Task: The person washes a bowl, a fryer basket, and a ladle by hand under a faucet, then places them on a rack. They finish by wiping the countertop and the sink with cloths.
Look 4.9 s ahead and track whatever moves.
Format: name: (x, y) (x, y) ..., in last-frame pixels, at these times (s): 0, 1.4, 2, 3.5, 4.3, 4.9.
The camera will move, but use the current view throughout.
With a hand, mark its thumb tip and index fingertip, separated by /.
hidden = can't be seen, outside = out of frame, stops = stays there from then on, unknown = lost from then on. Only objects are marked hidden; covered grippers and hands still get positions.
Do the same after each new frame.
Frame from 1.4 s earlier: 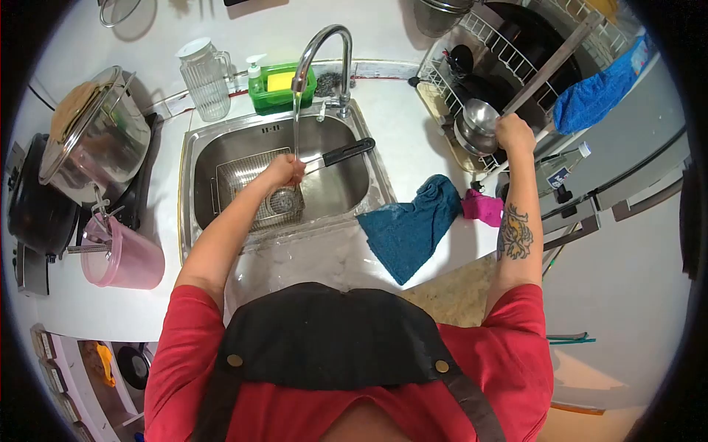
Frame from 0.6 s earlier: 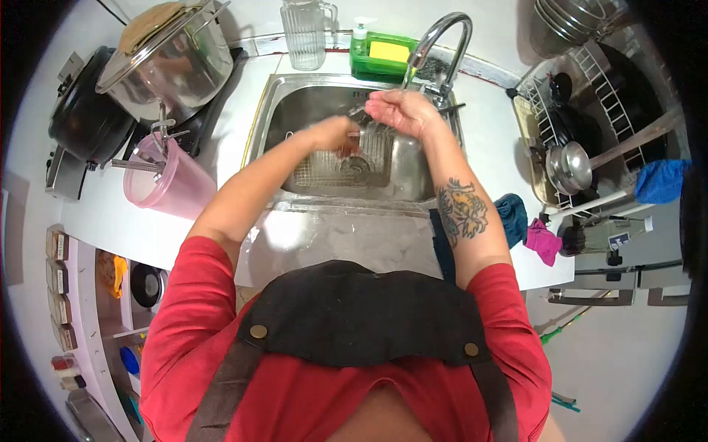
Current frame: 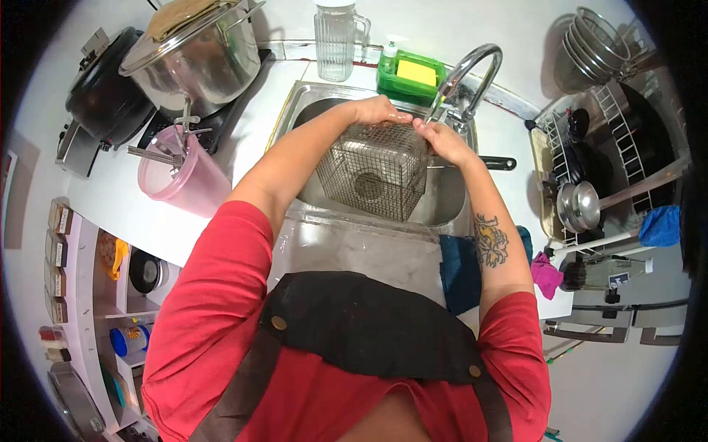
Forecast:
wire fryer basket with black handle: (374, 168) (374, 158) (344, 157) (380, 171) (388, 158) (398, 152)
left hand: (412, 116)/(382, 122) (414, 189)/(415, 144) (391, 134)/(387, 111) (349, 67)/(338, 82) (336, 62)/(345, 83) (324, 60)/(335, 79)
right hand: (414, 122)/(422, 136) (414, 103)/(405, 108) (412, 96)/(391, 100) (409, 106)/(399, 111) (417, 104)/(406, 114) (433, 95)/(422, 99)

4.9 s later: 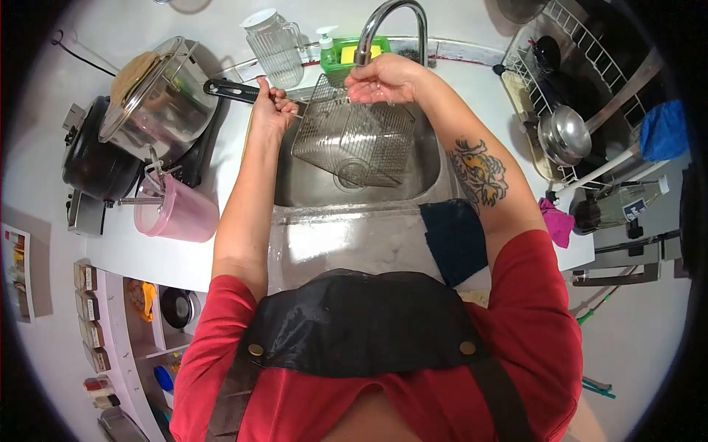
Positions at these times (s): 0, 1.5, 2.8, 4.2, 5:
wire fryer basket with black handle: (354, 135) (340, 129) (322, 139) (351, 166) (346, 161)
left hand: (258, 75)/(272, 89) (338, 98)/(338, 102) (334, 79)/(335, 76) (349, 122)/(333, 144) (324, 37)/(330, 38)
right hand: (355, 70)/(348, 78) (343, 168)/(334, 161) (366, 132)/(365, 139) (361, 113)/(372, 117) (361, 78)/(351, 79)

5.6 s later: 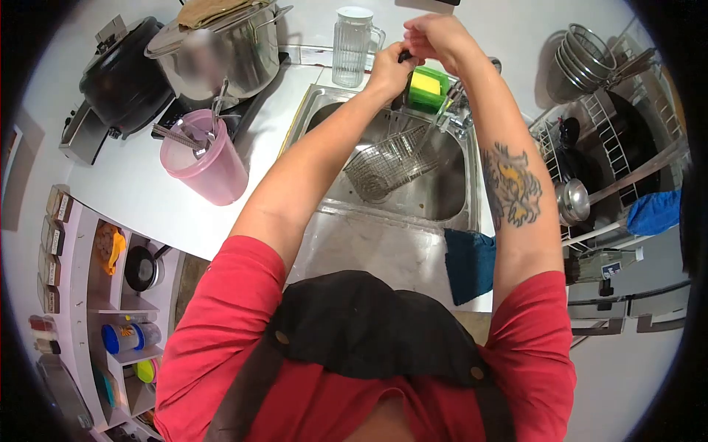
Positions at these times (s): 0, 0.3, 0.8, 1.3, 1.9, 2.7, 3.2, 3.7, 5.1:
wire fryer basket with black handle: (392, 164) (398, 167) (407, 177) (409, 166) (390, 127) (378, 117) outside outside outside
left hand: (417, 56)/(420, 51) (407, 117)/(408, 115) (414, 144)/(403, 151) (418, 137)/(404, 141) (378, 90)/(373, 105) (372, 25)/(342, 15) (249, 264)/(259, 251) (226, 316)/(224, 318) (233, 335)/(234, 337)
right hand: (417, 23)/(406, 28) (430, 120)/(421, 119) (418, 110)/(411, 116) (457, 122)/(454, 114) (438, 147)/(441, 125) (452, 112)/(436, 118) outside outside outside

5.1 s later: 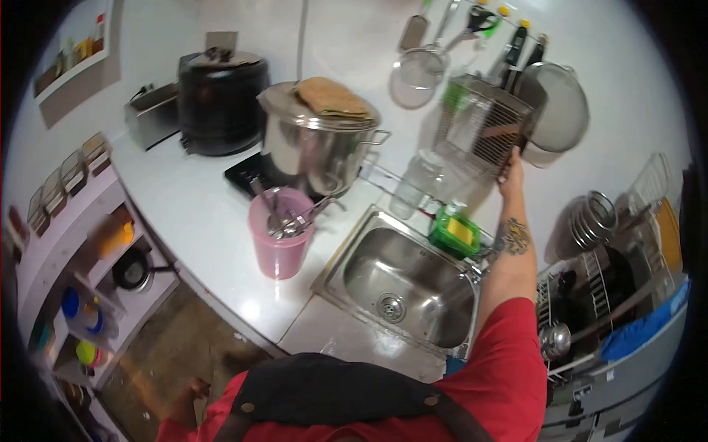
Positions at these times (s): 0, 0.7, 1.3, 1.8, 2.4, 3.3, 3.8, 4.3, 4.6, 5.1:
wire fryer basket with black handle: (483, 124) (473, 159) stops
pink cloth: (519, 396) (519, 396) (519, 396) (517, 392) (454, 304) (419, 271) (417, 294) (324, 353) (233, 354) (169, 351)
dark teal cloth: (455, 366) (455, 366) (455, 366) (455, 366) (455, 366) (455, 366) (455, 366) (462, 382) (441, 357) (357, 265)
left hand: (210, 384)/(209, 386) (211, 369)/(211, 366) (364, 379)/(362, 372) (472, 413)/(474, 408) (470, 281)/(466, 280) (428, 271)/(419, 273) (433, 282)/(422, 274) (324, 337)/(317, 328) (208, 343)/(206, 334) (146, 338)/(146, 337)
right hand: (517, 145)/(505, 152) (504, 168)/(502, 166) (501, 368)/(512, 360) (529, 387)/(530, 391) (490, 307)/(473, 302) (404, 300)/(403, 295) (401, 305)/(404, 292) (498, 362)/(503, 364) (457, 326)/(458, 320) (343, 232)/(363, 222)

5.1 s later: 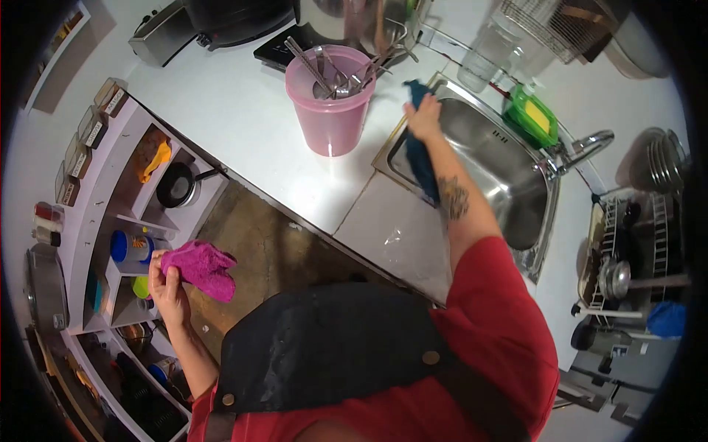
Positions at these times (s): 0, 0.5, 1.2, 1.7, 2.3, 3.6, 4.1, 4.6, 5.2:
pink cloth: (202, 269) (227, 240) (214, 145) (172, 129) (231, 156) (251, 266) (310, 216) (329, 184) (329, 184)
dark teal cloth: (420, 141) (403, 131) (307, 166) (366, 126) (551, 260) (583, 187) (550, 258) (572, 205) (529, 205)
pink plastic pitcher with utensils: (331, 99) (331, 99) (250, 67) (206, 73) (270, 102) (277, 103) stops
left hand: (173, 262)/(174, 261) (220, 190)/(216, 180) (222, 90)/(207, 83) (179, 87)/(167, 82) (243, 110)/(233, 102) (272, 206)/(256, 184) (341, 182)/(343, 165) (520, 180)/(518, 160) (506, 192)/(505, 176)
right hand: (405, 101)/(428, 91) (399, 146)/(415, 135) (296, 197)/(306, 159) (378, 136)/(402, 123) (566, 240)/(564, 237) (568, 192)/(572, 182) (538, 253)/(532, 250) (549, 164)/(531, 155) (543, 148)/(541, 149)

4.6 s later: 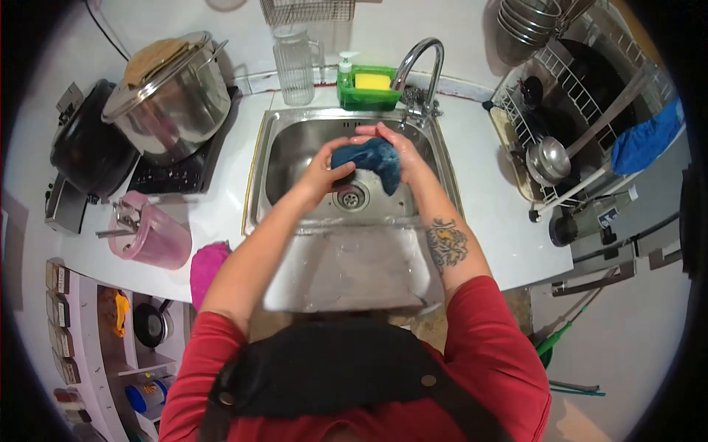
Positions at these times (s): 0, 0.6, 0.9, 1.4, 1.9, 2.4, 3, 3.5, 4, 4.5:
dark teal cloth: (371, 159) (370, 182) (373, 183) (380, 165) (373, 158) (377, 150) (393, 153) (374, 171) (377, 167) (373, 159)
left hand: (354, 161)/(350, 142) (376, 171)/(369, 157) (379, 174)/(373, 158) (393, 133)/(386, 131) (372, 145)/(369, 149) (359, 141)/(356, 142) (377, 169)/(373, 161) (372, 144)/(375, 151) (381, 154)/(371, 153) (393, 128)/(383, 117)
right hand: (379, 123)/(361, 127) (392, 105)/(393, 107) (403, 109)/(400, 110) (386, 120)/(380, 126) (375, 138)/(376, 145) (399, 114)/(397, 118) (412, 110)/(413, 113) (379, 136)/(382, 139) (388, 122)/(394, 126) (403, 115)/(374, 120)

